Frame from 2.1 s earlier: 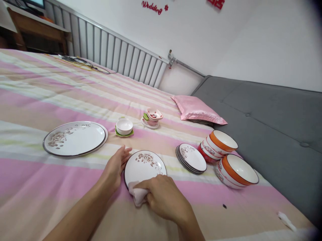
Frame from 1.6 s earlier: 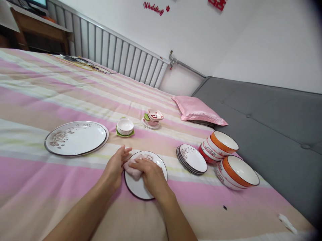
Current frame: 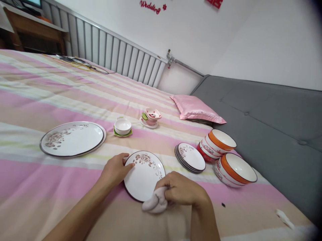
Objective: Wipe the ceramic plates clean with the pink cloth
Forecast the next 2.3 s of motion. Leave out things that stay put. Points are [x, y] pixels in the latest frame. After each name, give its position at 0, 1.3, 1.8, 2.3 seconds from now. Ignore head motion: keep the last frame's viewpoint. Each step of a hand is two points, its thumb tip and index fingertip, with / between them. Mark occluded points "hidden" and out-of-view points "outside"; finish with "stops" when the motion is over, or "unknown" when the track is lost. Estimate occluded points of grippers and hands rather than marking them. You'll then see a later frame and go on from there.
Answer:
pink cloth: [156, 202] [161, 187] [161, 176] [161, 166]
round floral plate with dark rim: [144, 176] [134, 153] [139, 148] [168, 140]
left hand: [136, 164]/[132, 157] [122, 147]/[119, 149] [125, 143]/[127, 144] [125, 145]/[130, 150]
right hand: [168, 195]/[160, 201] [154, 159]/[153, 164] unknown

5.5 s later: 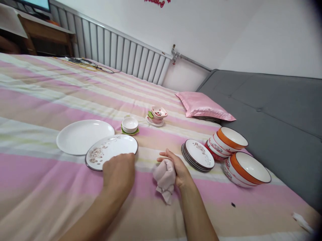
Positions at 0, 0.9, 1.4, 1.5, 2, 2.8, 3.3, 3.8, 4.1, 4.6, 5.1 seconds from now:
pink cloth: [166, 179] [155, 170] [157, 168] [157, 162] [161, 147] [149, 136] [144, 136] [141, 135] [164, 136] [164, 140] [142, 147]
round floral plate with dark rim: [111, 152] [153, 181] [154, 177] [153, 177] [151, 168] [139, 146] [143, 150] [152, 147] [148, 154] [146, 154] [130, 152]
left hand: [129, 165]/[135, 167] [147, 166]/[144, 168] [150, 162]/[143, 170] [151, 164]/[146, 169] [147, 156]/[147, 161] [141, 152]/[140, 146] [141, 157]/[140, 150] [139, 158]/[141, 159] [143, 160]/[146, 153] [141, 158]/[143, 152] [134, 153]/[139, 143]
right hand: [167, 149]/[163, 154] [156, 155]/[156, 158] [157, 178]/[156, 165] [157, 169]/[157, 158] [160, 154]/[162, 147] [148, 139]/[152, 129] [142, 140]/[150, 129] [126, 146]/[125, 141] [161, 131]/[157, 132] [160, 131]/[161, 136] [128, 148]/[139, 138]

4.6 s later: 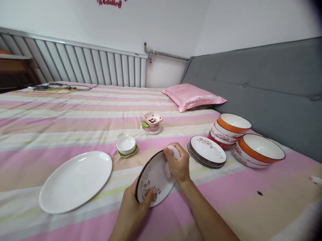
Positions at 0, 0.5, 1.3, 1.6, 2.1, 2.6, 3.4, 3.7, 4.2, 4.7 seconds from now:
pink cloth: [173, 156] [153, 185] [163, 170] [166, 168] [142, 199] [165, 165] [167, 160] [148, 182] [161, 162] [159, 168]
round floral plate with dark rim: [157, 178] [139, 188] [142, 176] [147, 179] [153, 179] [146, 178] [146, 170] [134, 179] [139, 174] [137, 173]
left hand: [153, 187]/[153, 177] [144, 188]/[145, 172] [136, 176]/[134, 168] [142, 184]/[144, 171] [142, 187]/[144, 199] [142, 181]/[143, 169] [137, 178]/[131, 165] [136, 181]/[137, 172] [130, 174]/[131, 166] [126, 173]/[126, 163]
right hand: [165, 148]/[167, 151] [136, 196]/[145, 172] [164, 146]/[160, 155] [162, 150]/[158, 155] [126, 200]/[132, 188] [162, 152]/[157, 154] [159, 160]/[156, 156] [137, 187]/[137, 170] [157, 154]/[152, 150] [161, 148]/[155, 144]

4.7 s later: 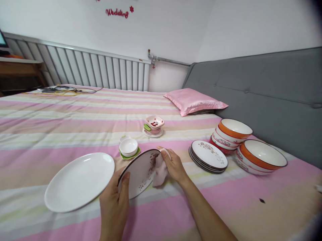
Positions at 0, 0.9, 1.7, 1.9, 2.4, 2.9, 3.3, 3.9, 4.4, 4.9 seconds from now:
pink cloth: [160, 170] [147, 167] [158, 167] [157, 157] [140, 168] [159, 172] [159, 174] [138, 170] [155, 162] [155, 176]
round floral plate with dark rim: [140, 174] [142, 181] [139, 174] [142, 176] [140, 183] [140, 174] [139, 172] [133, 184] [136, 177] [133, 175]
left hand: [130, 174]/[129, 165] [138, 182]/[143, 172] [130, 174]/[130, 166] [133, 176]/[135, 169] [136, 181]/[139, 182] [131, 174]/[132, 166] [128, 174]/[128, 166] [133, 183]/[133, 175] [128, 177]/[129, 169] [122, 172]/[121, 167]
right hand: [163, 151]/[158, 146] [143, 176]/[141, 164] [162, 157]/[155, 148] [162, 160]/[153, 149] [146, 181]/[129, 174] [158, 157]/[155, 150] [158, 157]/[157, 150] [144, 180]/[130, 175] [153, 163]/[147, 156] [153, 161]/[151, 153]

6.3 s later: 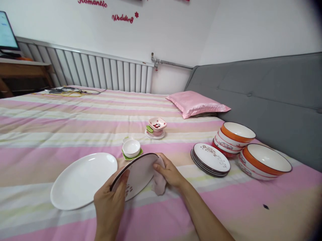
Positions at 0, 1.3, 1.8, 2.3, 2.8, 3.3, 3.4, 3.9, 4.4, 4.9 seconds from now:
pink cloth: [159, 178] [157, 162] [155, 179] [155, 161] [154, 161] [152, 177] [152, 177] [150, 161] [147, 164] [153, 171]
round floral plate with dark rim: [137, 176] [140, 177] [135, 176] [147, 175] [143, 178] [137, 172] [137, 173] [142, 178] [141, 180] [139, 174]
left hand: [129, 171]/[126, 168] [135, 178]/[135, 170] [127, 170]/[124, 168] [141, 180]/[139, 167] [136, 179]/[138, 170] [126, 172]/[125, 165] [125, 172]/[124, 164] [135, 181]/[139, 172] [136, 180]/[140, 171] [132, 175]/[131, 166]
right hand: [155, 164]/[152, 156] [153, 165]/[150, 156] [151, 168]/[151, 156] [164, 170]/[147, 161] [151, 169]/[147, 159] [159, 160]/[154, 154] [157, 168]/[154, 152] [160, 174]/[143, 159] [157, 174]/[141, 157] [160, 162]/[157, 149]

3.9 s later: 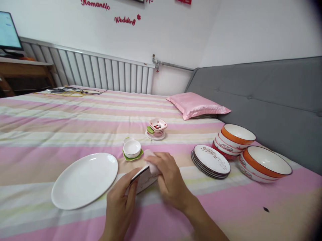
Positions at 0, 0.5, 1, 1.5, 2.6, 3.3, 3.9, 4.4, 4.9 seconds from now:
pink cloth: [151, 161] [149, 164] [154, 171] [165, 154] [151, 158] [149, 178] [149, 184] [159, 161] [153, 169]
round floral plate with dark rim: [143, 179] [142, 180] [140, 174] [139, 173] [142, 173] [144, 171] [144, 169] [149, 171] [146, 172]
left hand: [136, 181]/[140, 172] [137, 180]/[141, 171] [133, 175]/[132, 166] [130, 173]/[127, 164] [141, 180]/[141, 162] [144, 180]/[141, 162] [141, 180]/[139, 162] [150, 187]/[147, 163] [146, 182]/[143, 163]
right hand: [161, 174]/[144, 160] [158, 174]/[142, 157] [160, 163]/[158, 150] [168, 160]/[168, 145] [160, 164]/[153, 151] [158, 181]/[150, 178] [151, 188]/[139, 185] [160, 162]/[160, 153] [157, 173]/[152, 164]

